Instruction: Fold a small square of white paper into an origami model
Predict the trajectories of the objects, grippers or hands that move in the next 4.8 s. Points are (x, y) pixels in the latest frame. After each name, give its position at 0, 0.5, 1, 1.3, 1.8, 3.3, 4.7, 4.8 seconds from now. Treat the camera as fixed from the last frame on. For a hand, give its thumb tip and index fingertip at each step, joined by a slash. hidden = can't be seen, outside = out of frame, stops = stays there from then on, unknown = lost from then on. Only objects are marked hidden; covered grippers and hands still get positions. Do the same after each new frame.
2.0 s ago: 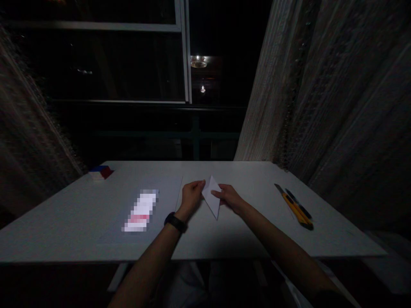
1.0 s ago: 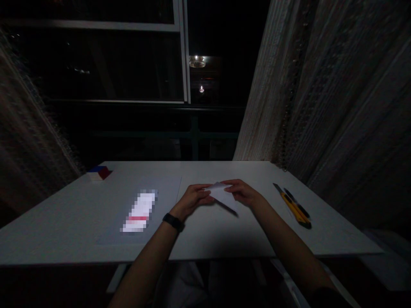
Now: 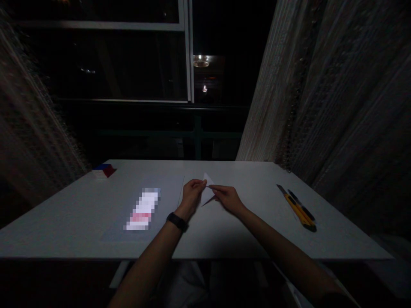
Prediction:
folded white paper: (208, 190) (207, 190) (209, 187) (209, 188) (210, 191) (214, 196) stops
left hand: (207, 182)/(204, 184) (207, 181)/(203, 182) (208, 184)/(210, 179) (208, 184)/(210, 178) (210, 185)/(213, 180) (215, 191)/(216, 188) stops
right hand: (214, 191)/(209, 187) (215, 187)/(214, 177) (210, 191)/(210, 193) (208, 193)/(209, 194) (209, 195)/(209, 196) (217, 185)/(219, 186) stops

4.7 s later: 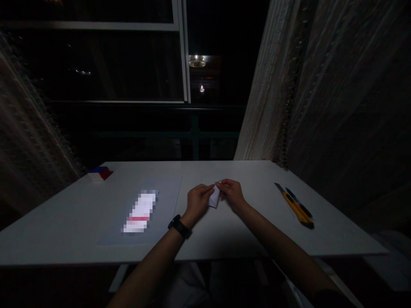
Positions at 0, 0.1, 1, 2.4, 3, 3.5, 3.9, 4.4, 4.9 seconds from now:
right hand: (217, 184)/(219, 185) (217, 183)/(219, 185) (217, 182)/(219, 185) (218, 183)/(220, 187) (212, 193)/(216, 199) (216, 184)/(218, 187) (219, 183)/(220, 183) (220, 181)/(224, 185) (218, 181)/(220, 187)

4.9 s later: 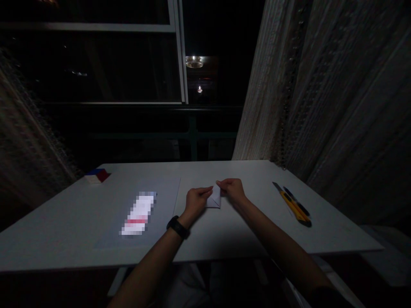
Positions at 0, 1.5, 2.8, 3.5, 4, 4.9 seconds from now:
folded white paper: (215, 197) (209, 193) (207, 194) (210, 206) (212, 210) (211, 205)
left hand: (212, 192)/(212, 187) (205, 189)/(205, 184) (207, 186)/(205, 182) (208, 183)/(210, 188) (197, 178)/(204, 184) (210, 188)/(206, 193)
right hand: (216, 182)/(219, 187) (210, 193)/(216, 199) (211, 197)/(217, 202) (216, 203)/(219, 207) (219, 207)/(221, 210) (216, 196)/(218, 201)

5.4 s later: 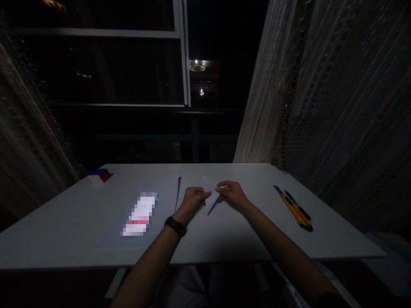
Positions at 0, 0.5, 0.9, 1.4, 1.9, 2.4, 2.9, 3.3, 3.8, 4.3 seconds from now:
folded white paper: (210, 195) (209, 195) (209, 193) (210, 194) (214, 195) (216, 202) (212, 198) (213, 197) (214, 199) (215, 196)
right hand: (216, 189)/(216, 189) (218, 199)/(214, 192) (216, 199)/(213, 195) (217, 194)/(217, 193) (217, 191)/(218, 189) (217, 195)/(217, 189) (212, 202)/(211, 188) (211, 203)/(210, 186) (214, 188)/(219, 194) (216, 185)/(220, 191)

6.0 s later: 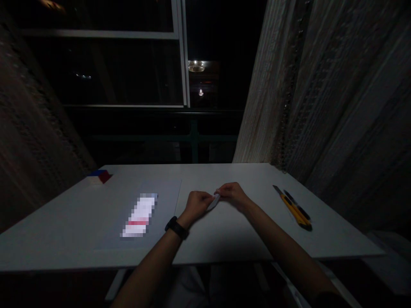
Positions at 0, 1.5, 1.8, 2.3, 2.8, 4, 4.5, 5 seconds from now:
folded white paper: (214, 201) (222, 194) (214, 194) (214, 194) (211, 192) stops
right hand: (218, 191)/(217, 192) (225, 184)/(227, 187) (218, 192)/(219, 188) (218, 192)/(218, 184) (219, 186)/(216, 184) (219, 191)/(215, 183) (215, 198)/(216, 186) (213, 200)/(215, 185)

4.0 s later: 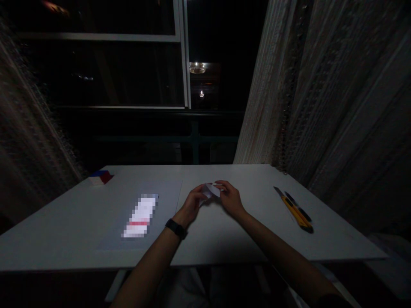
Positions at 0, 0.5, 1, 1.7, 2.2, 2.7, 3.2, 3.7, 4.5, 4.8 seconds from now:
folded white paper: (211, 191) (211, 192) (210, 193) (212, 194) (214, 196) (212, 196) (213, 194) (212, 194) (213, 199) (213, 199)
left hand: (207, 198)/(211, 186) (211, 191)/(212, 193) (208, 190)/(207, 190) (210, 191)/(207, 188) (211, 191)/(208, 185) (209, 190)/(207, 187) (206, 191)/(209, 188) (205, 192)/(211, 189) (210, 191)/(212, 189) (210, 191)/(212, 191)
right hand: (218, 191)/(215, 183) (215, 198)/(215, 187) (213, 200)/(214, 186) (215, 193)/(214, 189) (219, 185)/(216, 196) (217, 187)/(216, 197) (217, 191)/(221, 185) (216, 188)/(214, 185) (215, 190)/(212, 185) (216, 188)/(213, 193)

